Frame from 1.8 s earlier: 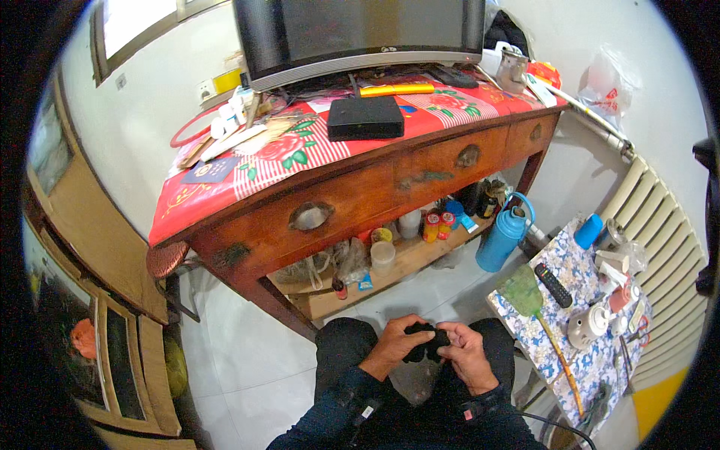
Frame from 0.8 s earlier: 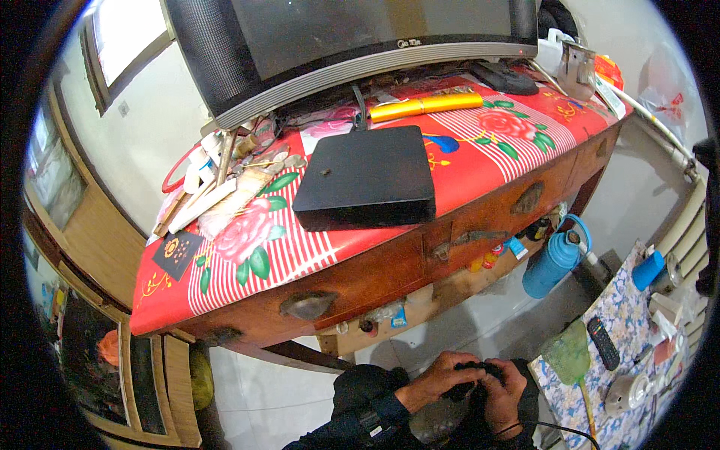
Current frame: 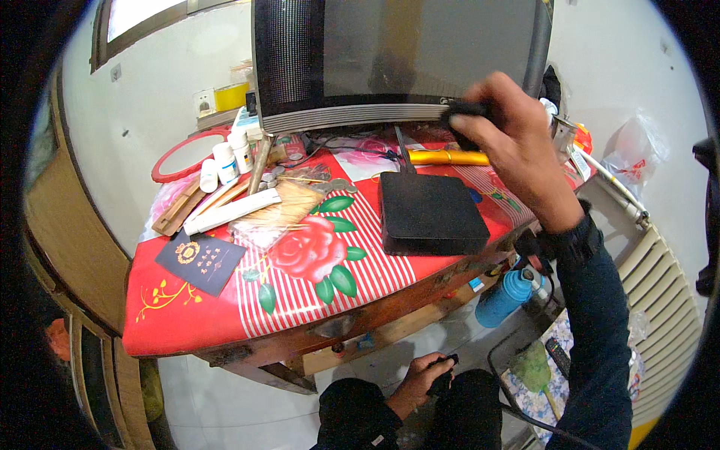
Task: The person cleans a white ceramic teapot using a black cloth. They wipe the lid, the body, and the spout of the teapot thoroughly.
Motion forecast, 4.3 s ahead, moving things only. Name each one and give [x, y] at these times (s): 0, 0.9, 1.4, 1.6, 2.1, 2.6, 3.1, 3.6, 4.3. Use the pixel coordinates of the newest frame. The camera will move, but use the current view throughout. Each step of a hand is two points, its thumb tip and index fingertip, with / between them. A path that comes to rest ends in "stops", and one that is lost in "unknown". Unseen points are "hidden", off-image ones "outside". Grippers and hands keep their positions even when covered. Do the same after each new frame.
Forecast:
black cloth: [464, 121] [390, 76] [441, 108] [419, 94] [410, 78] [441, 52] [443, 25] [434, 94] outside
black cloth: [443, 377] [447, 359] [451, 359] [450, 359] [450, 361] [450, 362] [447, 361] [443, 360] [441, 359]
right hand: [463, 122]/[476, 107] [393, 83]/[394, 70] [441, 109]/[445, 97] [419, 101]/[420, 84] [408, 76]/[406, 62] [430, 50]/[440, 38] [432, 24]/[433, 8] [435, 97]/[433, 80] outside

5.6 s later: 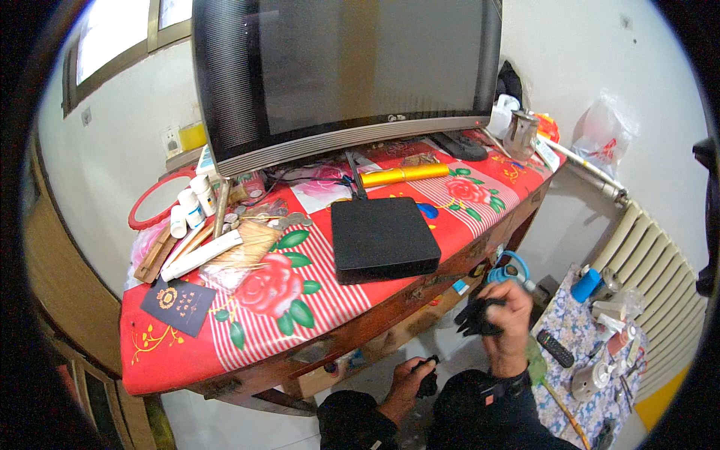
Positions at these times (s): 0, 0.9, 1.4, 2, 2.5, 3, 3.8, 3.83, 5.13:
black cloth: [479, 317] [438, 350] [431, 351] [437, 346] [439, 343] [437, 345] [431, 352] stops
black cloth: [428, 379] [423, 386] [422, 389] [421, 386] [417, 386] [414, 387] stops
left hand: [433, 362]/[436, 367] [423, 369]/[425, 371] [421, 370]/[424, 370] [420, 367]/[422, 370] [418, 367]/[420, 373] [415, 368]/[417, 372] [409, 372]/[411, 375] stops
right hand: [490, 310]/[492, 299] [440, 347]/[439, 343] [431, 348]/[432, 344] [437, 341]/[437, 339] [440, 336]/[440, 336] [437, 339]/[437, 339] [431, 347]/[433, 347] stops

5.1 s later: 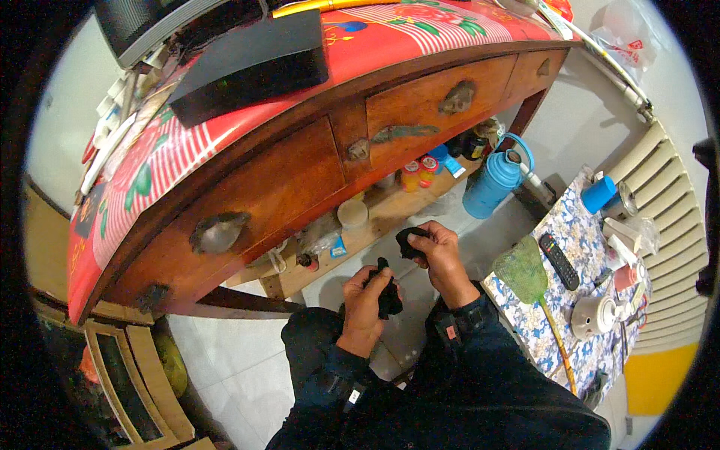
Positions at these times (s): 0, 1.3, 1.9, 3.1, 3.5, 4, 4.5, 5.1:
black cloth: [411, 242] [481, 286] [487, 291] [472, 309] [478, 302] [588, 334] [522, 365] [482, 376]
black cloth: [387, 292] [486, 326] [489, 330] [482, 353] [490, 328] [488, 322] [490, 328] [513, 317]
left hand: [386, 269]/[388, 274] [437, 273]/[448, 280] [434, 268]/[445, 279] [457, 281]/[458, 288] [446, 264]/[448, 272] [444, 259]/[447, 269] [448, 263]/[451, 271] [454, 268]/[459, 273]
right hand: [409, 233]/[409, 231] [481, 281]/[479, 278] [488, 287]/[486, 282] [466, 310]/[471, 299] [477, 303]/[477, 299] [583, 344]/[588, 333] [523, 367]/[526, 356] [475, 384]/[482, 367]

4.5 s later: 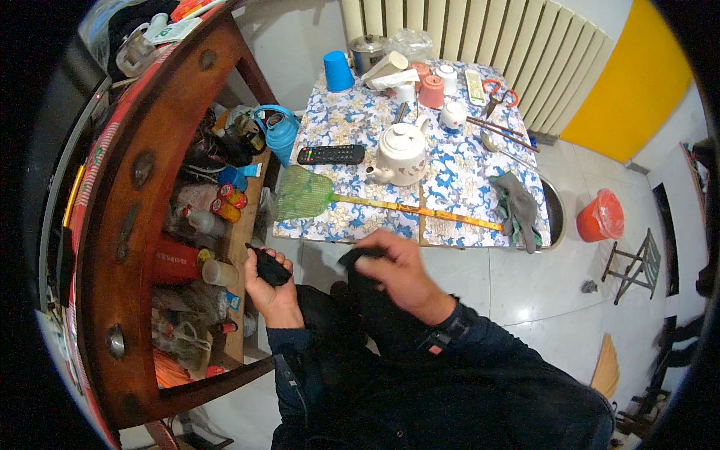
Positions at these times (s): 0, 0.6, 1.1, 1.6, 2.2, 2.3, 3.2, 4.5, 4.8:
black cloth: [360, 262] [339, 300] [343, 290] [345, 288] [346, 285] [347, 284] [349, 279] stops
black cloth: [270, 268] [267, 270] [265, 270] [274, 263] [315, 202] [317, 191] [344, 127] stops
white ceramic teapot lid: [402, 141] [402, 141] [402, 141] [402, 141] [402, 141] [402, 141] [402, 141] [352, 122] [297, 183]
left hand: [246, 249]/[259, 250] [245, 249]/[258, 248] [244, 246]/[256, 244] [256, 239]/[258, 240] [326, 189]/[317, 188] [329, 176]/[319, 177] [367, 155]/[354, 152] [339, 119]/[345, 115] [273, 179]/[287, 169]
right hand: [360, 263]/[357, 252] [336, 312]/[330, 293] [341, 303]/[333, 283] [343, 300]/[334, 280] [343, 295]/[336, 278] [342, 294]/[336, 277] [342, 290]/[336, 275] stops

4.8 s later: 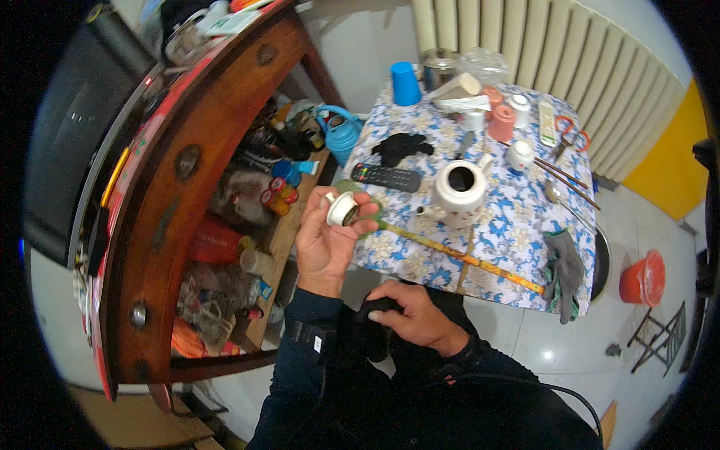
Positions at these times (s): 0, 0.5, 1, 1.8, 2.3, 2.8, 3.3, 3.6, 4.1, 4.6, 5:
black cloth: [380, 309] [385, 306] [368, 298] [311, 283] [323, 279] [329, 251] [324, 272] [330, 263] [336, 262] [345, 258] [345, 253]
white ceramic teapot lid: [342, 209] [294, 256] [270, 267] [288, 267] [301, 267] [318, 280] [307, 265] [311, 274] [316, 262] [324, 254] [331, 254]
left hand: [318, 200]/[334, 192] [273, 252]/[295, 238] [261, 265]/[279, 245] [290, 262]/[292, 241] [284, 262]/[303, 240] [299, 263]/[317, 237] [286, 259]/[309, 237] [292, 262]/[312, 238] [297, 250]/[320, 239] [325, 255]/[331, 239] [329, 254]/[336, 238]
right hand: [373, 317]/[371, 301] [379, 313]/[378, 297] [364, 301]/[363, 287] [319, 289]/[301, 278] [326, 279]/[323, 265] [326, 256]/[321, 245] [323, 277]/[318, 259] [326, 262]/[324, 252] [333, 265]/[333, 254] [339, 260]/[335, 248] [339, 260]/[332, 244]

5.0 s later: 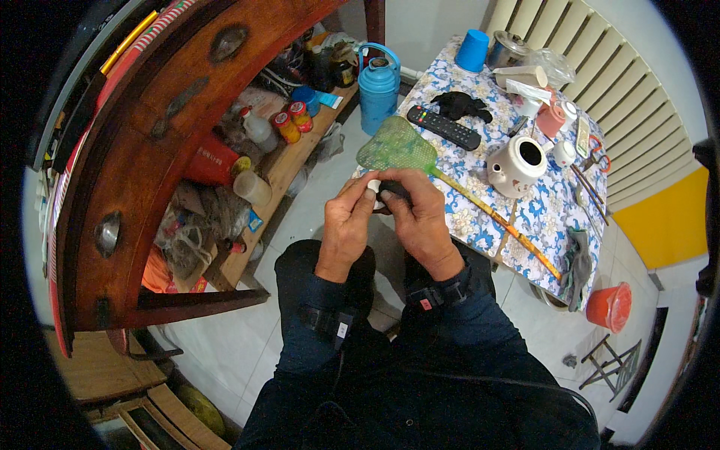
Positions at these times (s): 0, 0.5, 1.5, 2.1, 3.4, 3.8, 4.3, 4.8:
black cloth: [394, 192] [400, 197] [411, 191] [411, 211] [413, 195] [412, 195] [412, 187] [420, 191]
white ceramic teapot lid: [372, 190] [373, 198] [378, 188] [382, 196] [388, 194] [383, 191] [382, 194] [374, 196]
left hand: [370, 190]/[378, 175] [358, 187]/[370, 175] [382, 199]/[372, 166] [397, 213]/[384, 173] [380, 191]/[394, 186] [379, 191]/[390, 181] [371, 192]/[385, 182] [355, 190]/[385, 177]
right hand: [383, 198]/[382, 178] [387, 201]/[386, 183] [400, 194]/[399, 182] [406, 215]/[402, 205] [410, 208]/[403, 186] [402, 203]/[405, 184] [400, 192]/[403, 181] [418, 187]/[420, 177]

